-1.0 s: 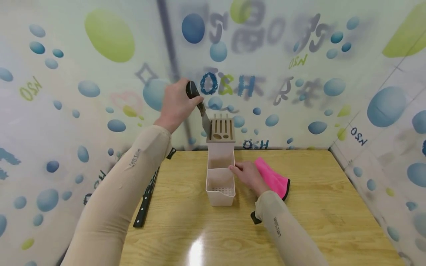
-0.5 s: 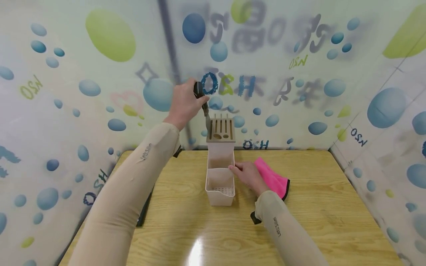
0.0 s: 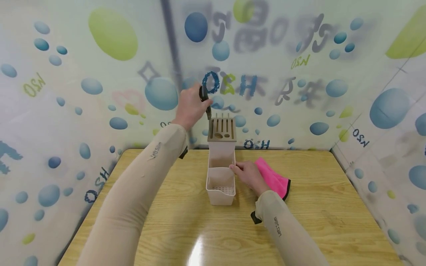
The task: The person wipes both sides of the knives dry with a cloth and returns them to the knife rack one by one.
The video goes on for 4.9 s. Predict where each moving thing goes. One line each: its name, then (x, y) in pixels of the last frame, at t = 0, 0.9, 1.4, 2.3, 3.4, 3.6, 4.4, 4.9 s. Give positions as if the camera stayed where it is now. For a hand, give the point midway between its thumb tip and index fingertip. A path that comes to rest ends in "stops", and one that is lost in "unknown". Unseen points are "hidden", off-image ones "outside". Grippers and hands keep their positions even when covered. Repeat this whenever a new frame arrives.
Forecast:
pink cloth with black trim: (274, 178) (274, 178) (274, 178) (274, 178) (274, 178) (274, 178) (265, 179) (263, 178)
left hand: (205, 98) (207, 107) (207, 107) (196, 119) (158, 162) (157, 169) (145, 190) (143, 198)
right hand: (226, 168) (227, 168) (227, 169) (226, 168) (227, 165) (227, 164) (263, 167) (263, 173)

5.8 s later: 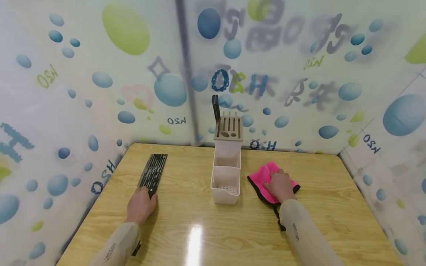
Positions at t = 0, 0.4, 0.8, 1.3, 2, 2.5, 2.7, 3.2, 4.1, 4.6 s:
black striped cleaver: (152, 176) (150, 174) (155, 174) (160, 171) (179, 165) (195, 157) (202, 153) (216, 147) (220, 147) (224, 149)
pink cloth with black trim: (267, 180) (268, 181) (268, 181) (271, 179) (272, 162) (269, 157) (268, 155) (264, 148) (250, 145) (245, 150)
left hand: (146, 195) (144, 190) (148, 189) (154, 188) (174, 186) (186, 181) (191, 177) (201, 172) (205, 172) (208, 171)
right hand: (264, 180) (265, 182) (266, 184) (272, 177) (273, 160) (270, 154) (268, 152) (266, 145) (250, 143) (241, 151)

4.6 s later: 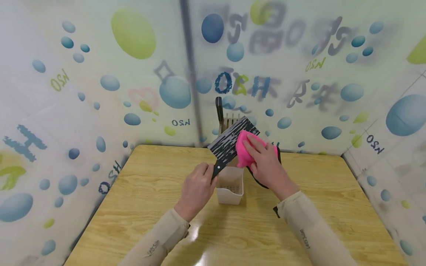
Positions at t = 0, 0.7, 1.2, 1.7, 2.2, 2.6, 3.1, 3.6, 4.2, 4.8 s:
black striped cleaver: (228, 146) (230, 140) (227, 145) (229, 147) (232, 151) (232, 152) (228, 153) (223, 152) (246, 128) (228, 149)
pink cloth with black trim: (248, 150) (243, 155) (246, 151) (248, 147) (255, 142) (254, 141) (246, 145) (239, 146) (239, 145) (245, 143)
right hand: (244, 151) (232, 162) (238, 158) (244, 147) (254, 137) (251, 138) (241, 148) (232, 150) (226, 156) (239, 144)

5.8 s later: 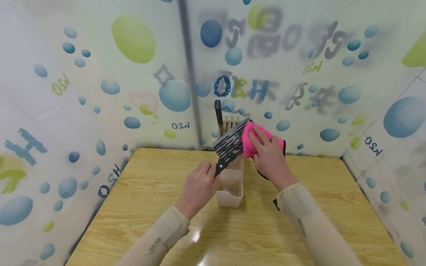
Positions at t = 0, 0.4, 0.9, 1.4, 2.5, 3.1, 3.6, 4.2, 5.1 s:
black striped cleaver: (230, 147) (228, 144) (225, 139) (230, 131) (237, 144) (239, 147) (236, 140) (239, 138) (236, 134)
pink cloth with black trim: (252, 140) (245, 144) (239, 146) (240, 147) (261, 131) (255, 131) (247, 138) (251, 130) (247, 132)
left hand: (213, 169) (216, 167) (220, 164) (222, 164) (223, 173) (226, 173) (226, 165) stops
right hand: (248, 142) (239, 147) (229, 152) (228, 156) (254, 133) (252, 126) (245, 132) (250, 125) (246, 127)

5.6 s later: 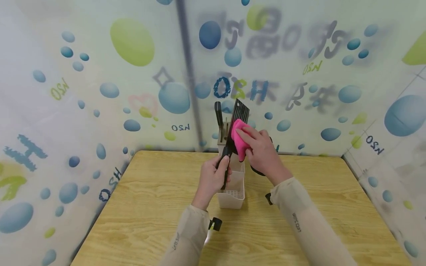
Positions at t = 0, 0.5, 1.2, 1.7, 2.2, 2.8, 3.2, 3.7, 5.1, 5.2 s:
black striped cleaver: (232, 134) (233, 125) (229, 143) (234, 140) (237, 138) (233, 137) (231, 136) (230, 131) (234, 128) (234, 128)
pink cloth with black trim: (240, 139) (235, 146) (237, 141) (244, 129) (249, 126) (245, 135) (242, 142) (240, 149) (235, 149) (235, 149)
right hand: (239, 138) (233, 146) (235, 138) (243, 125) (248, 122) (244, 132) (241, 140) (238, 147) (232, 149) (231, 149)

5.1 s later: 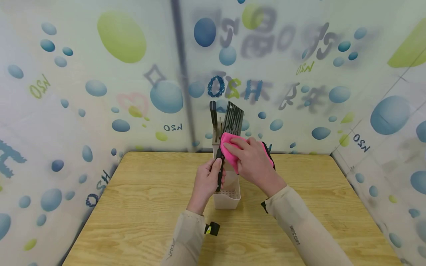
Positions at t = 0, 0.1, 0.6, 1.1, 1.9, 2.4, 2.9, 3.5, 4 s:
black striped cleaver: (230, 128) (230, 128) (225, 141) (230, 141) (233, 138) (228, 137) (225, 136) (225, 131) (226, 131)
pink cloth with black trim: (232, 149) (231, 149) (233, 142) (237, 126) (244, 123) (237, 134) (235, 144) (233, 152) (231, 154)
right hand: (228, 149) (228, 149) (231, 140) (236, 122) (244, 119) (237, 132) (234, 142) (232, 151) (229, 154)

